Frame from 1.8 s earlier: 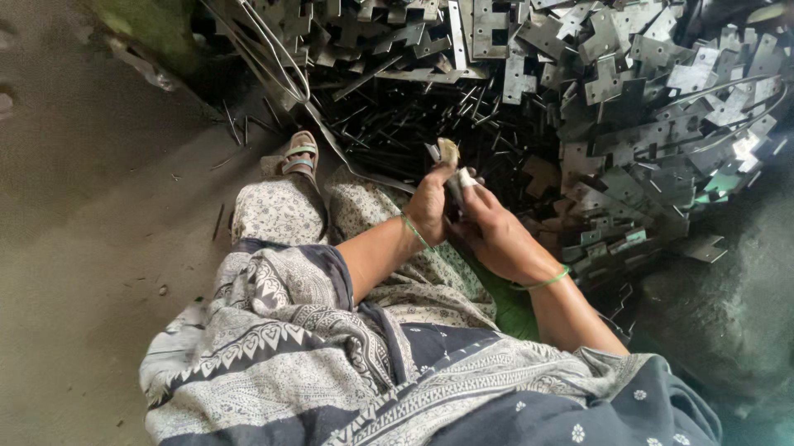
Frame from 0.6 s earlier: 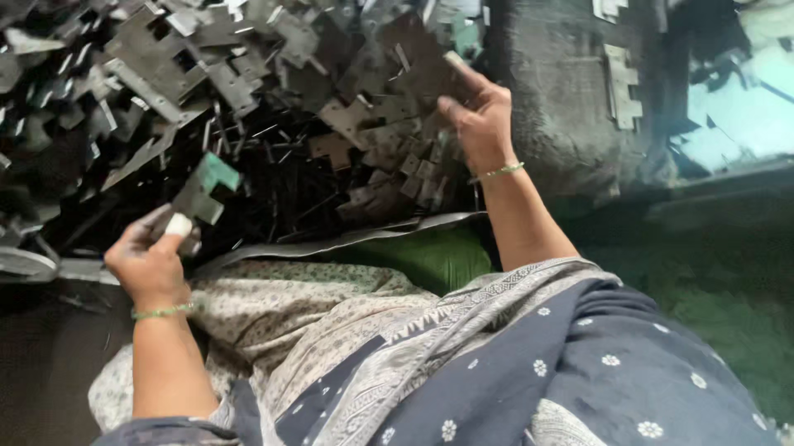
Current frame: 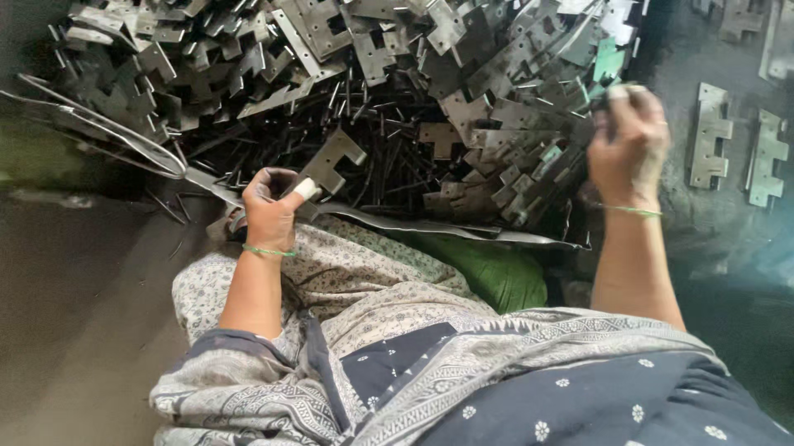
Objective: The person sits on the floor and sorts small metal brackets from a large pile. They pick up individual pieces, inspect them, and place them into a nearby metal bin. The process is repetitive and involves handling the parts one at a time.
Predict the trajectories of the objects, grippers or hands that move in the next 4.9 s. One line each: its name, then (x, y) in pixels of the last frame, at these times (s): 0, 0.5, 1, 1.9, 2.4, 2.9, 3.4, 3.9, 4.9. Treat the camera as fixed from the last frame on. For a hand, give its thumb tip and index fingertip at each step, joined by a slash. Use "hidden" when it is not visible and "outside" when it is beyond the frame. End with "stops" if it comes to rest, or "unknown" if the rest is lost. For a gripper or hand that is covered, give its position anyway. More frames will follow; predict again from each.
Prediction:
notched steel hinge bracket: (329, 164) (232, 158) (368, 129) (265, 186) (346, 188) (700, 40) (729, 127) stops
notched steel hinge leaf: hidden hidden (431, 126) (450, 180) (367, 196) hidden hidden hidden hidden
notched steel hinge bracket: hidden hidden hidden hidden hidden hidden (273, 102) (240, 146) (353, 98)
left hand: (310, 187)/(296, 176) (273, 183)/(238, 120) (366, 147)/(357, 135) (258, 157)/(264, 149) (356, 170)/(384, 178) (302, 114)/(279, 77) (278, 104)/(282, 94) (227, 123)/(257, 117) (345, 107)/(341, 100)
right hand: (606, 121)/(612, 98) (461, 123)/(470, 93) (435, 157)/(430, 138) (451, 138)/(441, 137) (385, 228)/(358, 198) (671, 89)/(697, 40) (633, 100)/(639, 74) (437, 71)/(474, 1) (459, 153)/(450, 147)

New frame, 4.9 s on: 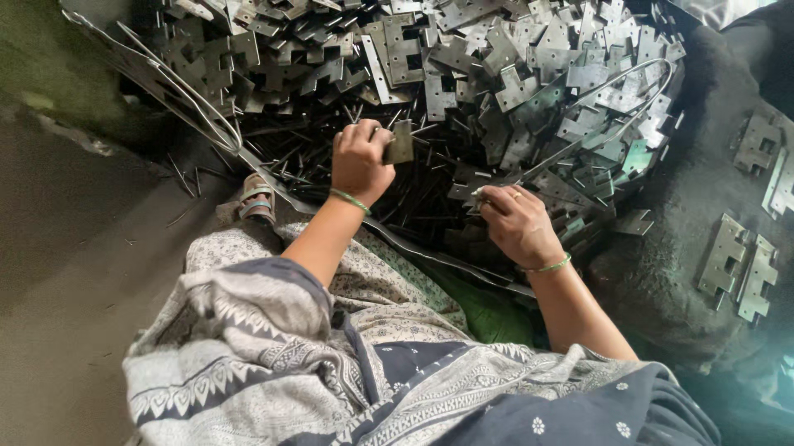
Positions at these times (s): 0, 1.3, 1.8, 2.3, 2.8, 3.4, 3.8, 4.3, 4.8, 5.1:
notched steel hinge bracket: (397, 142) (517, 181) (703, 211) (711, 224) hidden hidden hidden hidden hidden hidden
U-shaped metal tongs: (186, 89) (186, 89) (186, 89) (186, 89) (186, 89) (160, 124) (155, 113) (142, 40) outside (294, 14)
left hand: (387, 149)/(386, 142) (415, 219)/(430, 190) (281, 187)/(292, 175) (238, 202)/(245, 195) (225, 198)/(239, 201) (239, 206)/(238, 210) (248, 216)/(251, 214) (239, 215)/(241, 221) (225, 208)/(233, 210) (216, 202)/(200, 203)
right hand: (488, 215)/(482, 209) (533, 222)/(539, 190) (689, 238)/(706, 214) (687, 213)/(704, 208) (470, 171)/(465, 132) (224, 190)/(187, 155) (225, 151)/(194, 126) (231, 121)/(192, 64) (316, 57)/(327, 11) (319, 77)/(330, 64)

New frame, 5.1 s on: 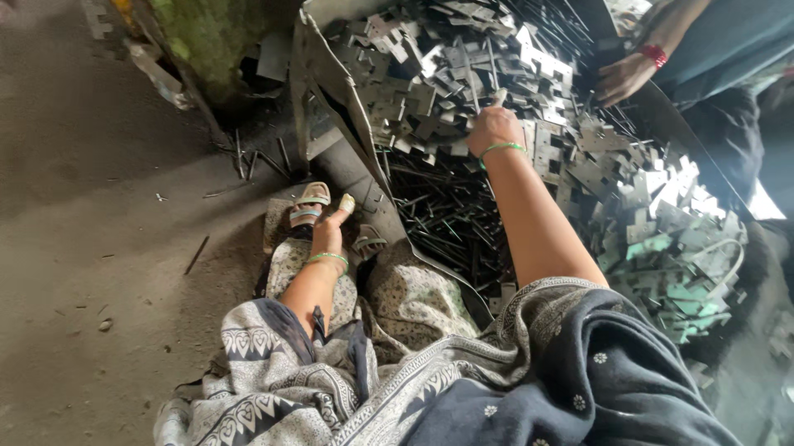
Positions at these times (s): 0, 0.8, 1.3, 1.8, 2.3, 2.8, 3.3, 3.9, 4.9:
U-shaped metal tongs: (481, 77) (459, 208) (525, 236) (548, 226) (536, 223) (522, 208) (490, 196) (522, 224) (516, 227)
left hand: (347, 198)/(321, 189) (402, 224)/(394, 213) (465, 248)/(478, 231) (499, 238)/(504, 225) (457, 170)/(456, 149) (439, 166)/(438, 150) (395, 169)/(384, 165) (469, 192)/(456, 180) unknown
right hand: (475, 133)/(487, 126) (494, 283)/(502, 237) (572, 311)/(576, 269) (576, 299)/(600, 271) (540, 290)/(569, 257) (527, 280)/(538, 253) (498, 272)/(502, 242) (457, 258)/(459, 233) (556, 442)/(556, 434)

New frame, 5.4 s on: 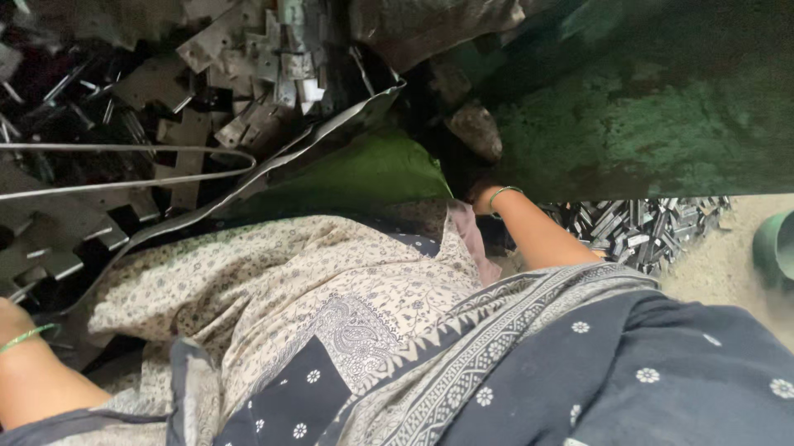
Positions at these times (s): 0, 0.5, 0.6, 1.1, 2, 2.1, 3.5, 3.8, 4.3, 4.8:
U-shaped metal tongs: (130, 168) (130, 168) (130, 168) (130, 168) outside outside outside (28, 57) outside outside
right hand: (468, 212)/(468, 203) (457, 185)/(456, 166) (435, 161)/(434, 141) (151, 196)/(102, 142) outside outside (63, 99)/outside (203, 97)/(90, 13) outside outside

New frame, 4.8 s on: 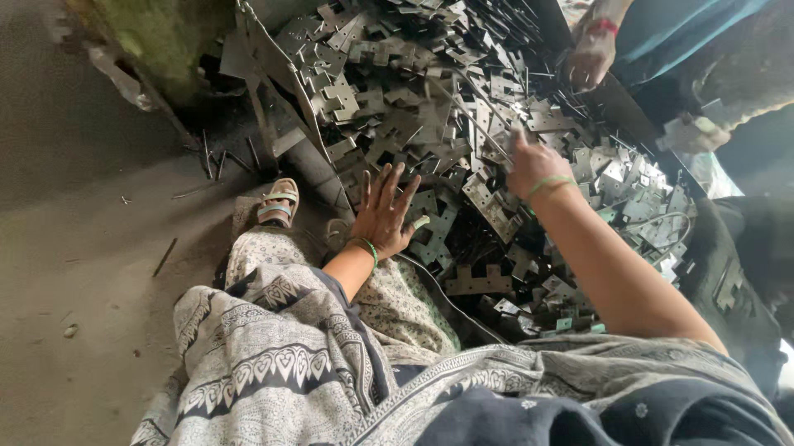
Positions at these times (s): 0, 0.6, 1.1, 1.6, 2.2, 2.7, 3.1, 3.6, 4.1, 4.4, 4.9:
U-shaped metal tongs: (478, 114) (548, 226) (472, 152) (263, 107) (455, 139) stops
notched steel hinge bracket: hidden hidden hidden hidden hidden hidden (382, 141) (443, 154) (459, 189) (460, 203) (464, 205)
left hand: (415, 224)/(418, 175) (421, 218)/(415, 170) (419, 229)/(416, 180) (418, 231)/(415, 189) (440, 221)/(439, 183) (378, 171)/(376, 150) (389, 146)/(393, 139) (439, 157)/(437, 163) (485, 203)/(489, 176) (464, 220)/(464, 219) (473, 219)/(478, 209)
right hand: (519, 172)/(521, 124) (542, 283)/(565, 253) (475, 215)/(512, 176) (297, 162)/(319, 138) (512, 273)/(517, 253) (531, 310)/(541, 295) (521, 309)/(529, 293) (511, 290)/(527, 260) (528, 283)/(534, 261) (521, 286)/(525, 267) (561, 260)/(568, 257)

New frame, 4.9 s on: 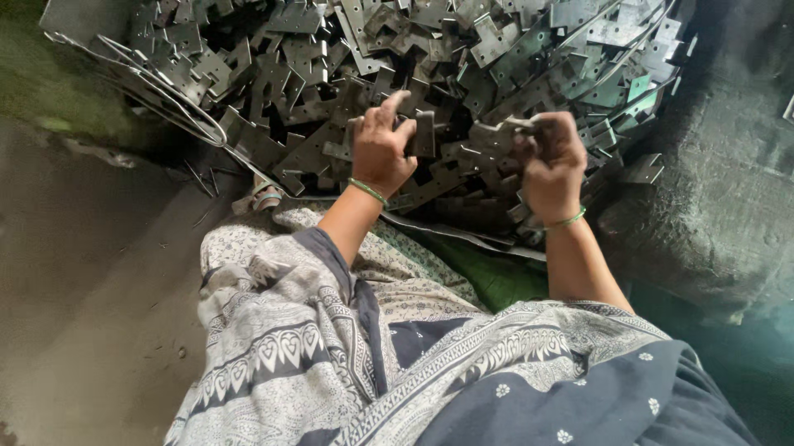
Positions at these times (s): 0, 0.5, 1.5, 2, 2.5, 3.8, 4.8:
notched steel hinge bracket: (395, 131) (366, 159) (461, 180) (767, 117) (769, 156) hidden hidden
notched steel hinge leaf: (511, 134) (503, 174) (477, 180) hidden hidden hidden hidden
notched steel hinge bracket: hidden hidden hidden hidden hidden (330, 96) (417, 109)
notched steel hinge leaf: hidden hidden hidden hidden hidden (574, 141) (624, 117)
left hand: (415, 140)/(412, 127) (379, 138)/(381, 124) (464, 211)/(466, 183) (411, 163)/(431, 124) (416, 167)/(425, 129) (279, 61)/(315, 41) (420, 125)/(430, 112)
right hand: (526, 136)/(531, 128) (512, 169)/(506, 141) (486, 223)/(483, 175) (747, 169)/(788, 118) (663, 156)/(686, 126) (571, 155)/(581, 128) (630, 120)/(639, 110)

